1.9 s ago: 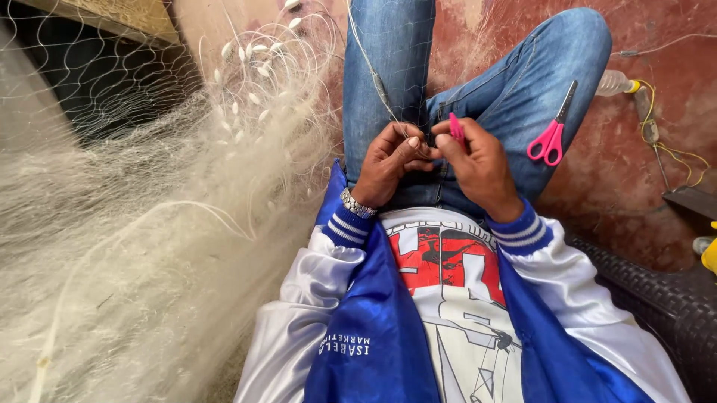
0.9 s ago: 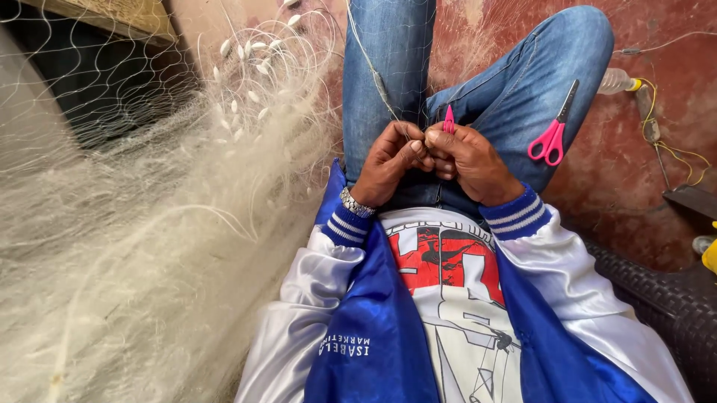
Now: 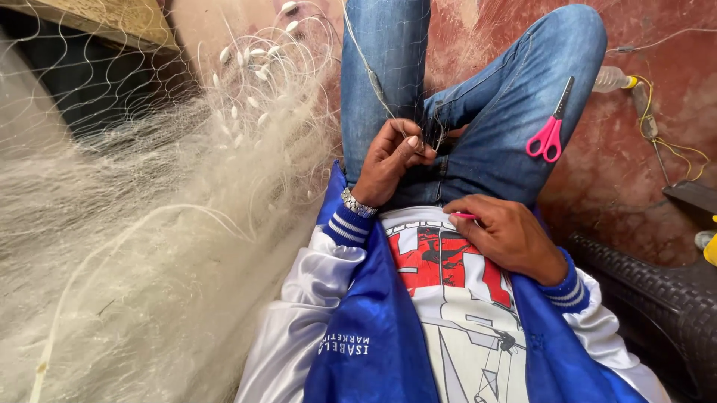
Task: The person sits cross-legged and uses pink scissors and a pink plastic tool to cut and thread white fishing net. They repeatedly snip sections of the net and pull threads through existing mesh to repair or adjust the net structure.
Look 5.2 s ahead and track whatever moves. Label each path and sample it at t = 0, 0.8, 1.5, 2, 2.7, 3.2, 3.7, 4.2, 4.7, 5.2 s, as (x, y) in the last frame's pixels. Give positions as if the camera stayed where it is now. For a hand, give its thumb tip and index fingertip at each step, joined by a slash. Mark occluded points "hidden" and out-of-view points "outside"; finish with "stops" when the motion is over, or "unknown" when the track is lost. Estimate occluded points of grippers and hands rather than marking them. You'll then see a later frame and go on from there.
pink plastic netting needle: (466, 216) (508, 241) (531, 155) (433, 129) (384, 259) (442, 150) (435, 149) (431, 151) (444, 156) (492, 172)
white fishing net with weighted cord: (406, 132) (403, 133) (385, 131) (385, 133) (394, 133) (393, 132) (392, 132) (392, 132) (391, 131) (436, 135)
left hand: (413, 139)/(417, 130) (413, 134)/(422, 135) (389, 131)/(400, 134) (389, 135)/(398, 142) (399, 133)/(407, 139) (397, 133)/(406, 139) (396, 133)/(406, 138) (395, 133)/(405, 138) (394, 133)/(406, 136) (434, 132)/(447, 137)
right hand: (451, 218)/(442, 209) (484, 244)/(464, 236) (512, 154)/(505, 141) (439, 134)/(435, 124) (393, 245)/(381, 241) (448, 157)/(444, 155) (441, 149)/(435, 144) (438, 153)/(433, 148) (452, 158)/(445, 153) (503, 177)/(491, 175)

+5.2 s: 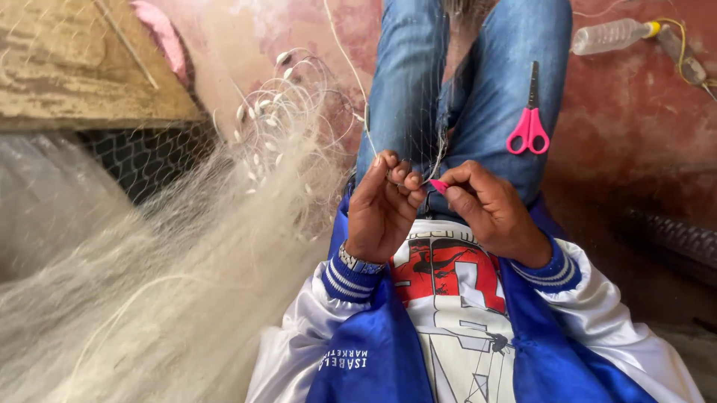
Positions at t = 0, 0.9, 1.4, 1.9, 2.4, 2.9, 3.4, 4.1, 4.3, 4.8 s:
pink plastic netting needle: (440, 187) (440, 179) (480, 198) (459, 205) (474, 205) (519, 183) (433, 206) (416, 164) (399, 178) (461, 180)
white fishing net with weighted cord: (383, 162) (397, 158) (391, 162) (395, 167) (394, 167) (392, 168) (398, 166) (393, 162) (400, 161) (393, 163)
left hand: (381, 160)/(393, 162) (402, 160)/(413, 162) (397, 163)/(408, 154) (403, 165)/(407, 158) (401, 164)/(403, 159) (402, 168)/(397, 163) (409, 165)/(410, 162) (400, 160)/(409, 168) (408, 164)/(416, 170) (405, 158)/(408, 164)
right hand: (451, 190)/(441, 189) (452, 182)/(446, 173) (489, 213)/(466, 196) (442, 208)/(435, 197) (450, 208)/(441, 208) (492, 200)/(477, 187) (423, 215)/(405, 195) (422, 166)/(413, 148) (408, 179)/(398, 162) (451, 190)/(453, 168)

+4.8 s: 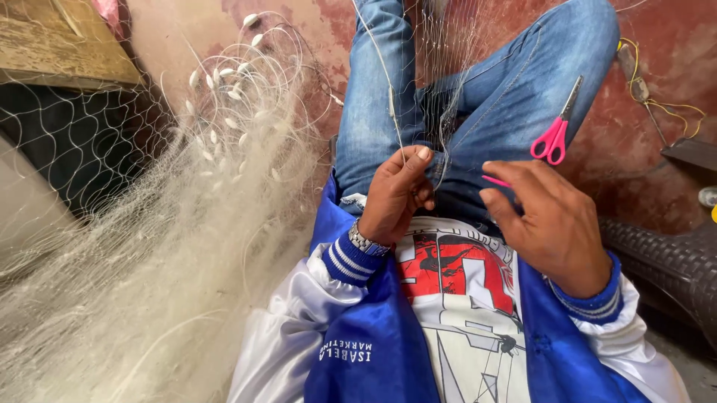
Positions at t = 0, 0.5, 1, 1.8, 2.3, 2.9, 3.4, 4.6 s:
pink-handled scissors: (559, 128) (559, 128) (559, 128) (563, 129) (517, 163) (485, 171) (484, 179) (546, 45)
pink plastic netting needle: (499, 182) (490, 256) (467, 182) (448, 192) (444, 200) (444, 203) (435, 185) (472, 45)
white fishing net with weighted cord: (410, 157) (400, 151) (402, 156) (424, 160) (430, 164) (429, 167) (417, 150) (509, 8)
left hand: (426, 153)/(425, 159) (414, 147)/(414, 152) (416, 156)/(415, 137) (437, 171)/(438, 142) (441, 178)/(444, 143) (443, 183)/(447, 144) (424, 161)/(428, 129) outside
right hand: (488, 193)/(488, 169) (480, 257)/(461, 250) (467, 193)/(460, 179) (564, 119)/(590, 100) (497, 163)/(489, 152) (461, 172)/(453, 162) (490, 153)/(475, 152) (595, 11)/(581, 8)

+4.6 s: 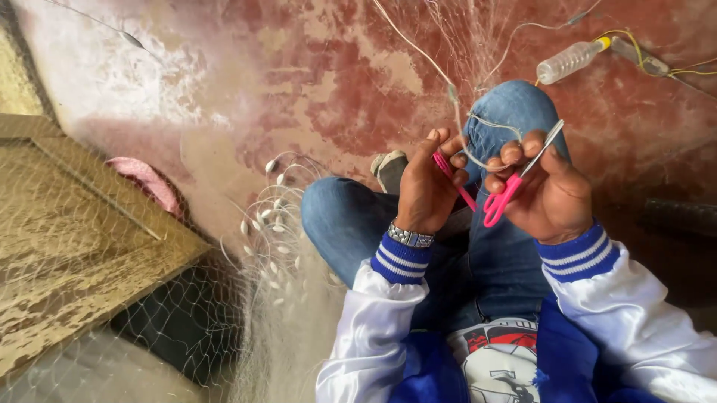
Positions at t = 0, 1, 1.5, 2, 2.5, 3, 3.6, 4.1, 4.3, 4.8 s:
pink-handled scissors: (516, 180) (498, 175) (480, 179) (481, 181) (480, 178) (480, 179) (478, 196) (529, 190) (566, 220) (588, 264)
pink plastic netting needle: (454, 181) (439, 195) (443, 200) (444, 199) (442, 200) (442, 200) (444, 201) (472, 245) (481, 254) (516, 280)
white fishing net with weighted cord: (470, 157) (425, 165) (429, 168) (431, 169) (429, 167) (429, 166) (421, 162) (458, 211) (476, 221) (517, 244)
left hand: (436, 131)/(449, 129) (426, 168)/(438, 161) (433, 170)/(447, 165) (436, 169)/(450, 166) (432, 168)/(447, 169) (432, 170)/(445, 171) (421, 166)/(433, 165) (434, 207)/(441, 201) (448, 217)/(458, 210) (508, 249)/(504, 226)
right hand: (545, 152)/(532, 154) (499, 152)/(489, 153) (459, 177)/(461, 169) (458, 178)/(461, 170) (457, 178)/(459, 170) (458, 177)/(457, 170) (470, 171)/(463, 170) (546, 158)/(531, 162) (589, 190)/(571, 189) (604, 236)/(589, 235)

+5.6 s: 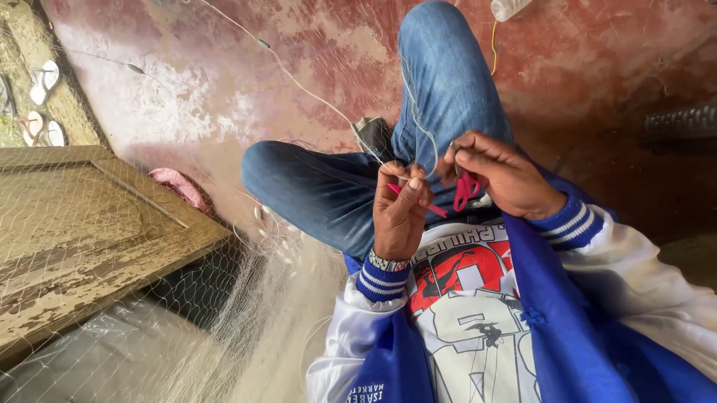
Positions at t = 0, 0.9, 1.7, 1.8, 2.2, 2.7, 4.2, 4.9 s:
pink-handled scissors: (463, 180) (466, 185) (450, 184) (451, 183) (457, 177) (455, 181) (404, 156) (408, 165)
pink plastic netting needle: (418, 199) (412, 208) (416, 211) (415, 211) (414, 211) (408, 210) (376, 175) (376, 175)
white fishing net with weighted cord: (412, 176) (408, 181) (412, 184) (412, 184) (404, 180) (399, 185) (362, 150) (366, 152)
left hand: (417, 181)/(401, 171) (409, 182)/(409, 171) (419, 187)/(423, 179) (418, 187)/(422, 179) (404, 181)/(408, 173) (408, 186)/(392, 183) (366, 146)/(355, 149) (372, 152)/(358, 151)
right hand: (461, 156)/(454, 159) (446, 182)/(438, 178) (435, 187)/(429, 179) (435, 187)/(429, 179) (439, 175)/(432, 165) (434, 182)/(429, 175) (388, 147)/(388, 150) (389, 154)/(387, 156)

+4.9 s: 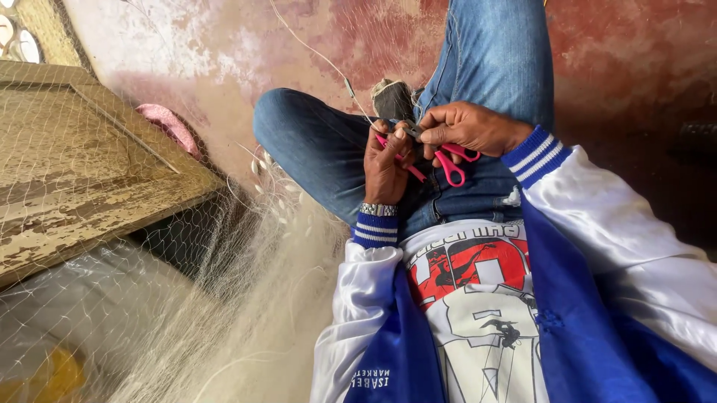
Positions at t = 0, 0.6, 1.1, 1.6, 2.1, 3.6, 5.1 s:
pink-handled scissors: (439, 151) (438, 149) (441, 148) (448, 129) (442, 122) (438, 134) (438, 159)
white fishing net with weighted cord: (394, 130) (395, 132) (394, 132) (394, 139) (404, 112) (393, 126) (398, 129)
left hand: (402, 131)/(385, 127) (405, 128)/(387, 126) (403, 130)/(387, 128) (388, 143)/(379, 133) (392, 131)/(382, 109) (393, 126)/(397, 121) (401, 132)/(404, 122)
right hand: (421, 137)/(418, 138) (420, 136)/(415, 137) (421, 136)/(414, 139) (439, 95)/(430, 99) (441, 96)/(431, 100) (426, 122)/(420, 121) (426, 147)/(418, 145)

